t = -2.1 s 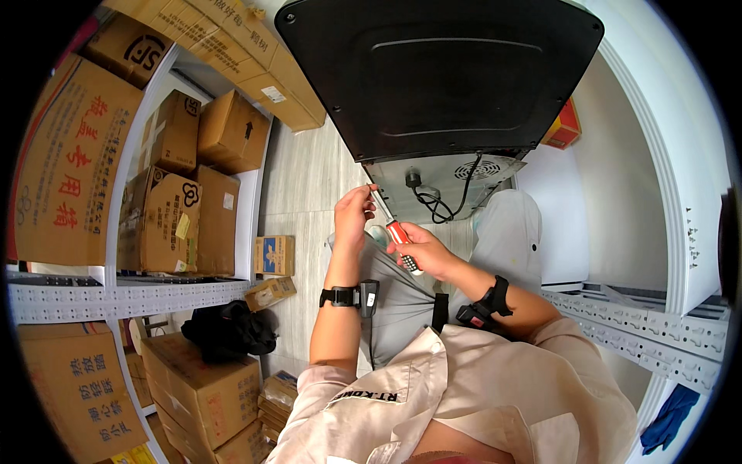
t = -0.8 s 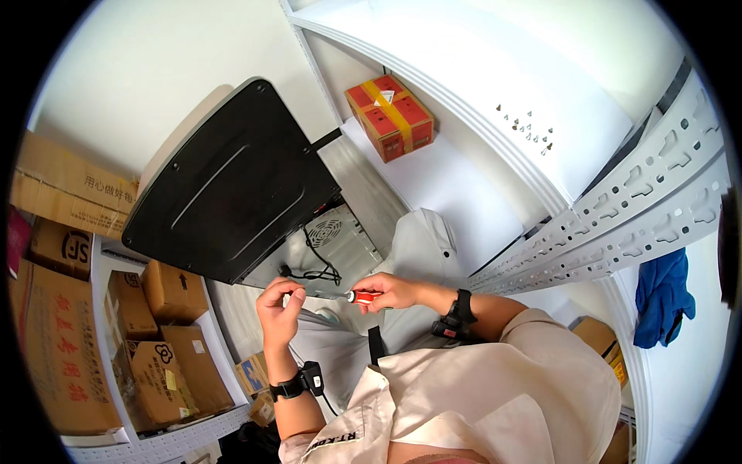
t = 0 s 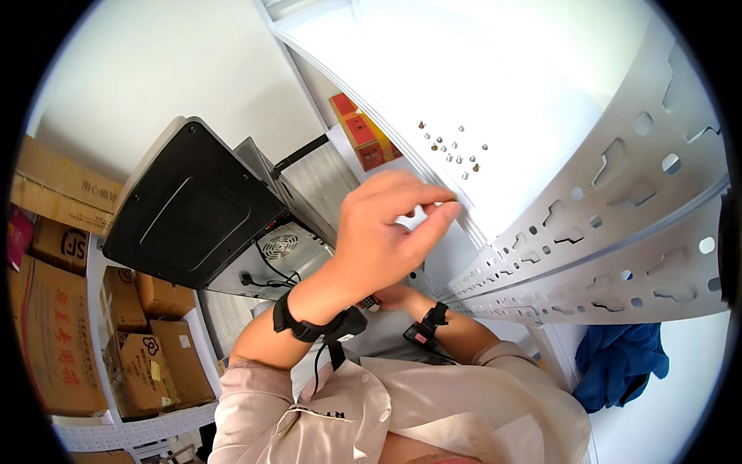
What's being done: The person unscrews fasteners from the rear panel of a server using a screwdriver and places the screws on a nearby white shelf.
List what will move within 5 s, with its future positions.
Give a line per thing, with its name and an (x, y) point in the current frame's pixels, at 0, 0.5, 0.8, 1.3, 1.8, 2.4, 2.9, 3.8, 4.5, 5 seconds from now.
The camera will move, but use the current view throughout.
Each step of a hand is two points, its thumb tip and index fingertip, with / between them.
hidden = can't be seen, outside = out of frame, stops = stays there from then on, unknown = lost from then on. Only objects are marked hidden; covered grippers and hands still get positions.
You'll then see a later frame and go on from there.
red and white handled screwdriver: (369, 302) hidden hidden hidden (348, 275) (349, 273) (346, 272) (343, 270) stops
small brass screw: (453, 201) (484, 182) (481, 184) (474, 180) stops
left hand: (445, 210)/(445, 201) (477, 191)/(472, 189) (476, 193)/(470, 190) (474, 211)/(470, 200) (476, 215)/(477, 199) (477, 214)/(476, 194) (476, 214)/(474, 191) (277, 309)/(278, 299) (332, 254)/(323, 244) (330, 255)/(321, 244)
right hand: (354, 287)/(349, 287) (357, 286)/(350, 283) (358, 285)/(350, 282) (360, 286)/(352, 283) (364, 285)/(356, 283) (367, 281)/(358, 280) (368, 280)/(359, 278) (341, 278)/(339, 273) stops

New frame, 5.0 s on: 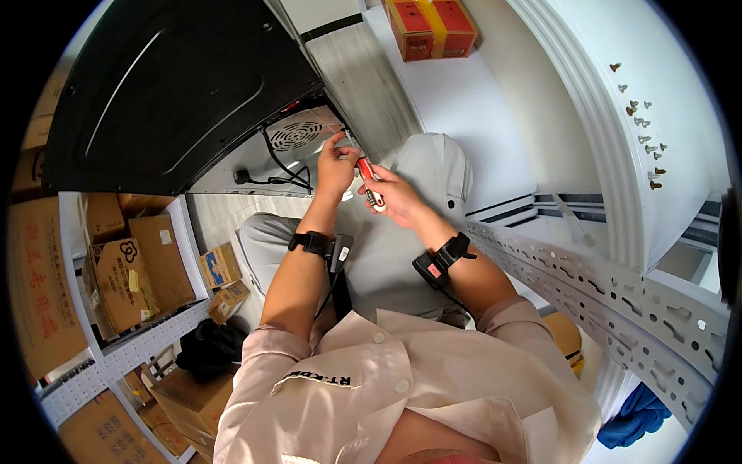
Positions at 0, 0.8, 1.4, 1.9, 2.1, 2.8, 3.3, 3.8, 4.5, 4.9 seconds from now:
left hand: (356, 151)/(344, 135) (354, 151)/(343, 137) (357, 148)/(353, 151) (353, 146)/(354, 151) (353, 145)/(356, 150) (366, 160)/(348, 154) (374, 171)/(353, 160) (367, 168)/(348, 154) (365, 173)/(353, 158) (372, 168)/(358, 157)
right hand: (366, 179)/(362, 169) (364, 182)/(359, 169) (359, 186)/(360, 175) (367, 182)/(358, 191) (365, 182)/(358, 190) (365, 182)/(359, 188) (357, 202)/(362, 192) (361, 200)/(356, 197) (366, 201)/(360, 195) (367, 197)/(371, 181)

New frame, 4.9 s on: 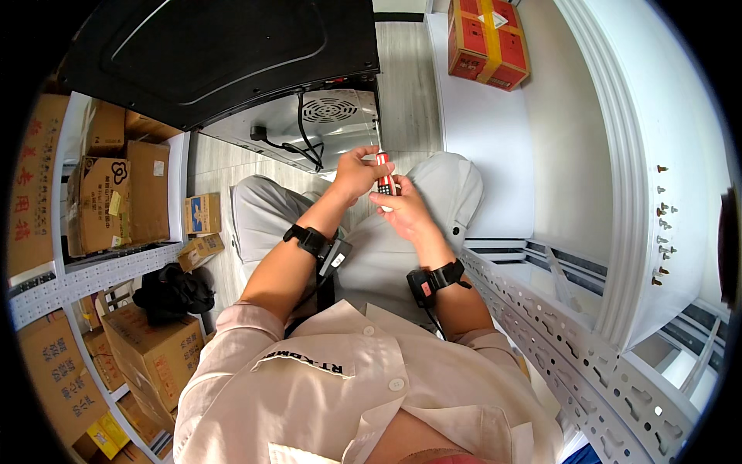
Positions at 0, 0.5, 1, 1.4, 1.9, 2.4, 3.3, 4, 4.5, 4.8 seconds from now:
left hand: (388, 166)/(377, 152) (383, 166)/(378, 151) (380, 164)/(376, 151) (371, 127)/(373, 126) (369, 121)/(375, 124) (374, 120)/(377, 122) (376, 122)/(378, 127) stops
right hand: (374, 193)/(383, 179) (378, 195)/(374, 187) (383, 185)/(374, 183) (379, 186)/(380, 181) (386, 182)/(373, 176) (381, 182)/(380, 169) (382, 182)/(383, 170) (385, 184)/(392, 166) (387, 182)/(377, 167) (386, 185)/(382, 168)

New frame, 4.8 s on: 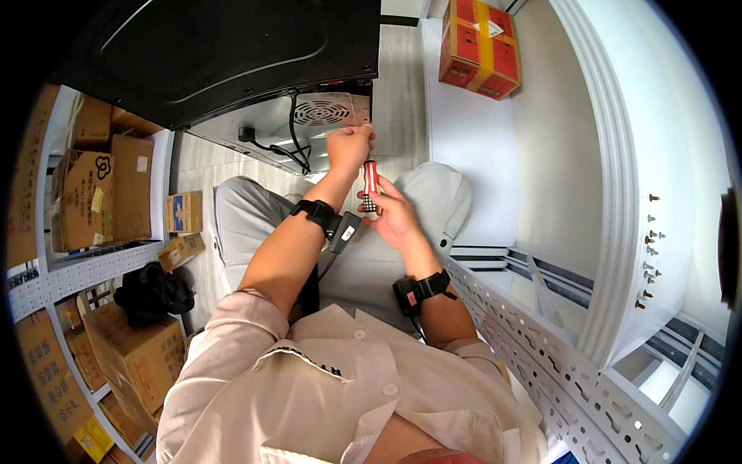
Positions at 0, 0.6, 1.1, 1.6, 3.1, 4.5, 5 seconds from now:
red and white handled screwdriver: (370, 173) (373, 177) (376, 190) (373, 197) (389, 188) (384, 188) (391, 189)
small silver screw: hidden hidden (378, 134) (376, 143) (648, 276) stops
left hand: (369, 124)/(370, 133) (370, 128)/(373, 133) (376, 135)/(379, 135) (376, 149)/(379, 143) (626, 278)/(635, 267) (631, 272)/(630, 260) (635, 285)/(637, 265)
right hand: (372, 193)/(369, 175) (368, 200)/(373, 179) (366, 215)/(367, 192) (364, 224)/(357, 200) (375, 225)/(369, 208) (374, 220)/(370, 205) (367, 224)/(364, 210)

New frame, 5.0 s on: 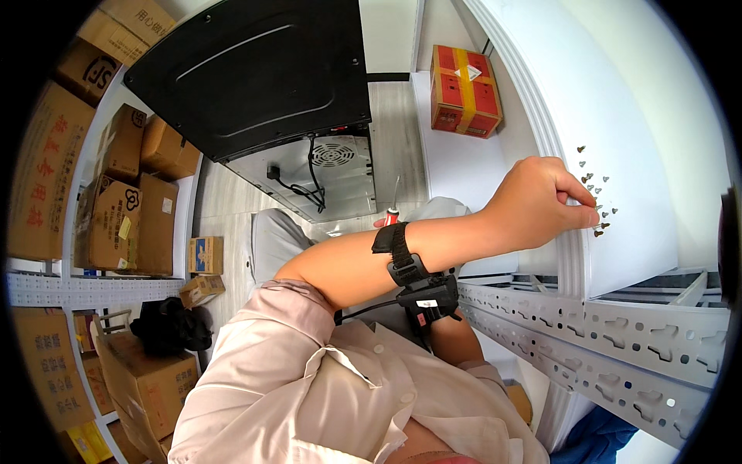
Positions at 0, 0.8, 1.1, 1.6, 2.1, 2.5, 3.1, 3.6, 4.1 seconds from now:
red and white handled screwdriver: (392, 216) (378, 213) (376, 213) (368, 210) (369, 209) stops
left hand: (591, 223)/(588, 209) (386, 176)/(381, 166) (345, 202)/(345, 189) (373, 184)/(366, 177) (372, 184)/(365, 177) (371, 184)/(365, 178) (371, 183)/(365, 179) (373, 184)/(368, 190) (373, 183)/(372, 189)
right hand: (374, 246)/(371, 235) (372, 234)/(372, 218) (369, 232)/(371, 218) (363, 227)/(363, 217) (363, 225)/(364, 215) (361, 226)/(361, 215) (360, 224)/(361, 212) (363, 218)/(368, 208) (364, 225)/(371, 227)

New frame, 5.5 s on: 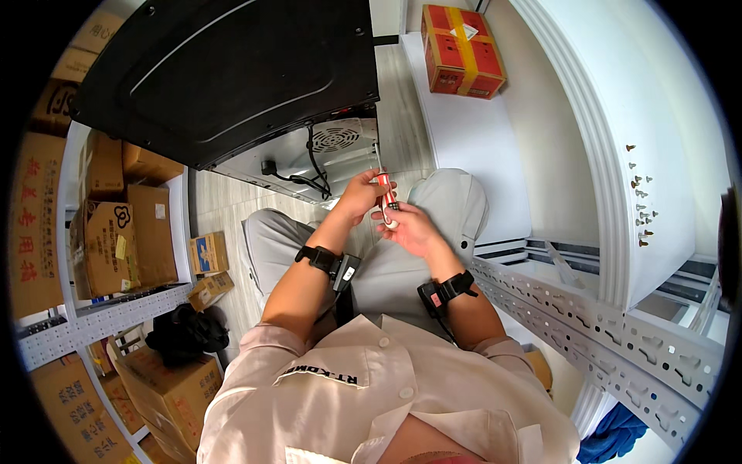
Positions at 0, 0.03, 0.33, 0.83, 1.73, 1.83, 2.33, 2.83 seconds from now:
right hand: (386, 208)/(382, 208) (385, 208)/(383, 207) (386, 204)/(387, 203) (392, 202)/(383, 201) (394, 198)/(387, 194) (390, 205)/(391, 195) unknown

